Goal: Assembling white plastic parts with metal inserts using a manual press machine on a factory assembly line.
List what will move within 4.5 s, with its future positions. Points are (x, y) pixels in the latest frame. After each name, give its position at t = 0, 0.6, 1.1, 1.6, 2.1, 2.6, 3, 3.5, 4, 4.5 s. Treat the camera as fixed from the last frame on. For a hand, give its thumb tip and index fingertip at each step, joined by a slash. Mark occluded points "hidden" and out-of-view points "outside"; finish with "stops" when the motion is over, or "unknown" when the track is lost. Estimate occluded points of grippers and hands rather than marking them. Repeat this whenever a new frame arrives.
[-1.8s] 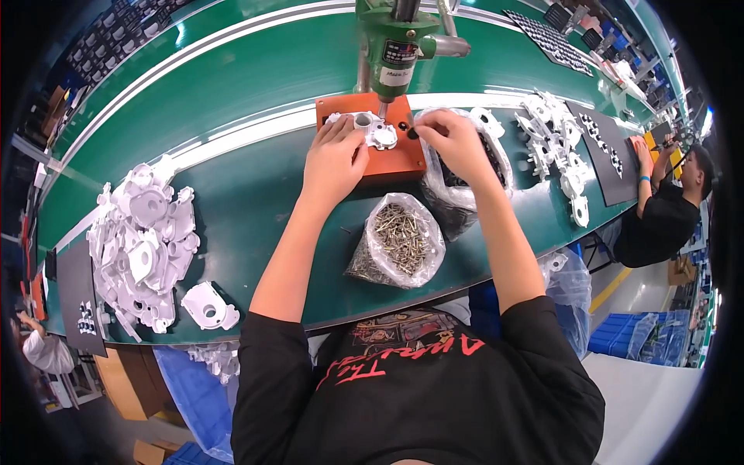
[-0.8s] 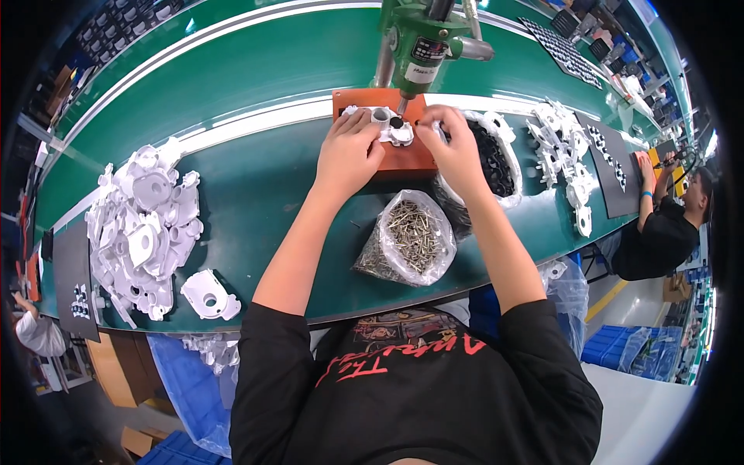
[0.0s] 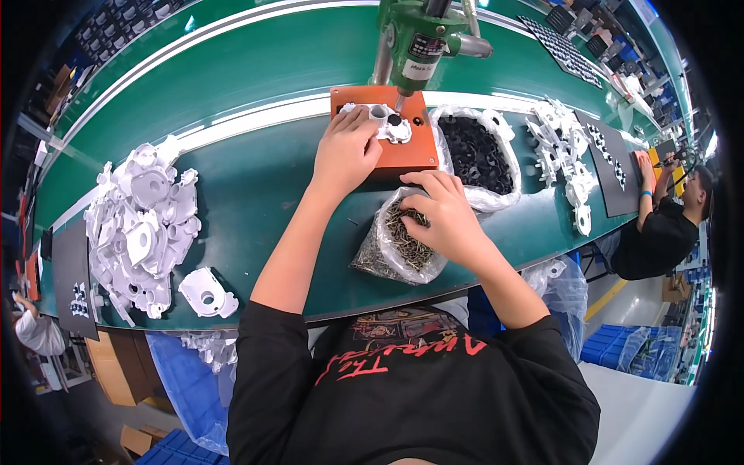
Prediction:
metal pin: hidden hidden hidden (400, 215) (416, 136) (400, 115) (399, 114) (397, 114) (398, 116) (392, 116)
right hand: (410, 219)/(409, 207) (407, 215)/(408, 209) (408, 219)/(408, 211) (409, 216)/(410, 210) (426, 138)/(425, 135) (405, 112)/(401, 104) (404, 113)/(399, 102) (399, 116)/(399, 109) (399, 119)/(394, 107) (464, 19)/(453, 19)

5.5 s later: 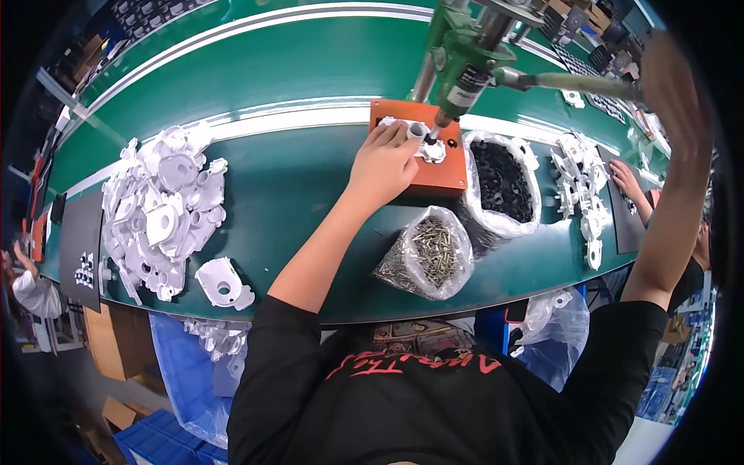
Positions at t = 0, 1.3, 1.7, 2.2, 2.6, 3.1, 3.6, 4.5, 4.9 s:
white plastic assembly: (417, 137) (433, 138) (417, 145) (425, 143) (414, 149) (377, 109) (408, 80) stops
metal press lever: (587, 85) (531, 150) (570, 66) (511, 44) stops
white plastic housing: (223, 285) (223, 285) (223, 285) (223, 285) (223, 285) (223, 285) (223, 285) (344, 205) (473, 250)
white plastic cover plate: (525, 155) (525, 155) (525, 155) (525, 155) (533, 182) (531, 223) (534, 225) (540, 237) (472, 244)
left hand: (408, 154)/(413, 140) (402, 154)/(401, 148) (399, 152)/(398, 144) (400, 153)/(397, 131) (407, 145)/(398, 121) (367, 102)/(352, 86) (225, 188)/(210, 183) (338, 232)/(320, 185) (445, 294)/(468, 250)

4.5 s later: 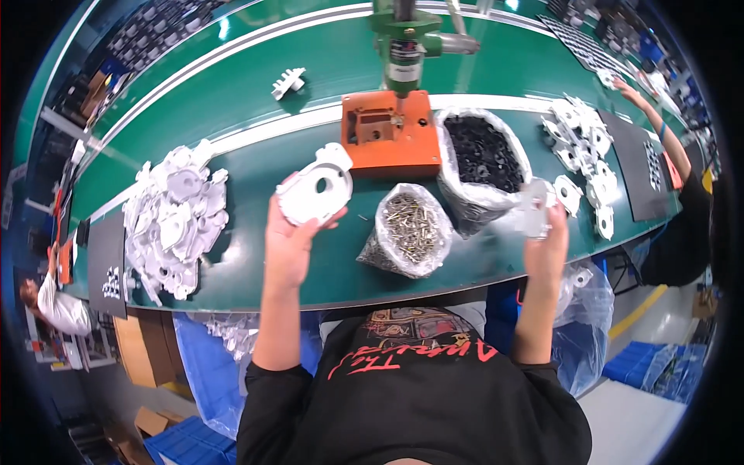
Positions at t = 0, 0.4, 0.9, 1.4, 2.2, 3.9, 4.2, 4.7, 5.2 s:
white plastic housing: (315, 189) (443, 220) (431, 227) (384, 130) (388, 122) (378, 123) stops
white plastic cover plate: (536, 208) (460, 219) (446, 227) (388, 136) (399, 129) (392, 132) stops
small black plastic piece: hidden hidden hidden hidden (494, 157) (406, 121) (407, 122) (400, 122) (400, 122)
left hand: (318, 217)/(300, 176) (425, 270)/(439, 222) (434, 269)/(426, 233) (361, 158)/(358, 146) (375, 138)/(370, 132) (382, 141)/(380, 130) stops
right hand: (549, 208)/(543, 184) (464, 229)/(460, 183) (432, 252)/(451, 194) (496, 164)/(498, 152) (492, 161)/(495, 151) (408, 118)/(414, 115) (412, 121)/(423, 115) (425, 221)/(421, 209) (421, 215)/(421, 209)

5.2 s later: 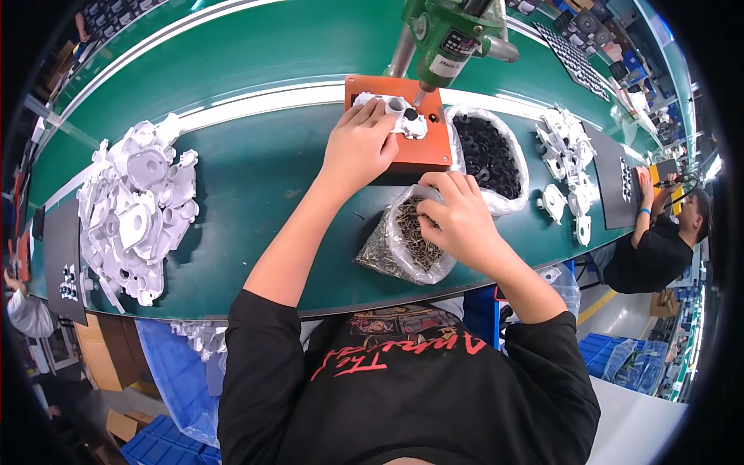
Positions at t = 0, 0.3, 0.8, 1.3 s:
metal pin: (420, 216) (432, 195) (420, 111) (420, 111)
right hand: (427, 217)/(428, 211) (437, 203)/(441, 196) (426, 108)/(424, 111) (423, 108)/(418, 106)

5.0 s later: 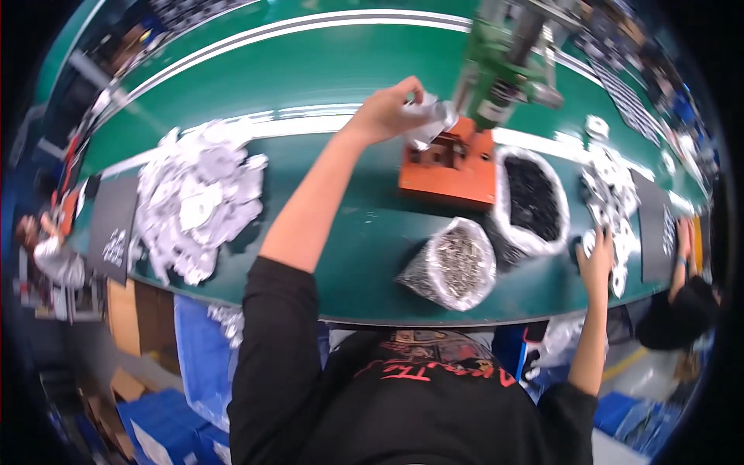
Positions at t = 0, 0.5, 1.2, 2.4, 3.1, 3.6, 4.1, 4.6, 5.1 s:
white plastic housing: (428, 117) (437, 73) stops
white plastic cover plate: (432, 126) (433, 76) stops
white plastic housing: (199, 207) (199, 207) (436, 194) (451, 220) (447, 165) (447, 144) stops
white plastic cover plate: (589, 243) (583, 234) (486, 225) (464, 241) (457, 173) (460, 156) (461, 159) (458, 159) (449, 160)
small black plastic piece: hidden hidden hidden hidden hidden (533, 217) (551, 231) (520, 166) (459, 150)
left hand: (424, 119)/(414, 101) (267, 122)/(251, 98) (414, 219)/(399, 168) (452, 291)/(443, 225) (428, 188)/(426, 180) (430, 163)/(428, 155) (438, 163)/(435, 155) stops
right hand: (583, 245)/(598, 223) (583, 243)/(585, 234) (499, 214)/(475, 205) (477, 226)/(461, 213) (525, 221)/(532, 210) (534, 222)/(540, 215) (551, 232)/(553, 227) (529, 175)/(530, 168) (463, 162)/(463, 155)

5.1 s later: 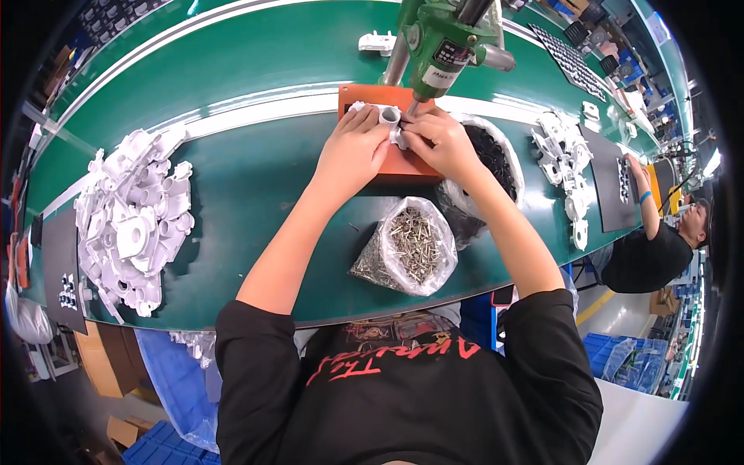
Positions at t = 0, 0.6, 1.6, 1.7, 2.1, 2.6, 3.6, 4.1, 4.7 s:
metal press lever: (499, 26) (499, 26) (499, 26) (499, 26) (499, 26) (499, 26) (511, 13) (553, 124) (487, 14)
right hand: (410, 136)/(409, 128) (414, 231)/(406, 222) (426, 116)/(422, 105) (416, 115)/(414, 100) (409, 118)/(407, 98) (417, 132)/(411, 119) outside (564, 245)/(569, 226) outside

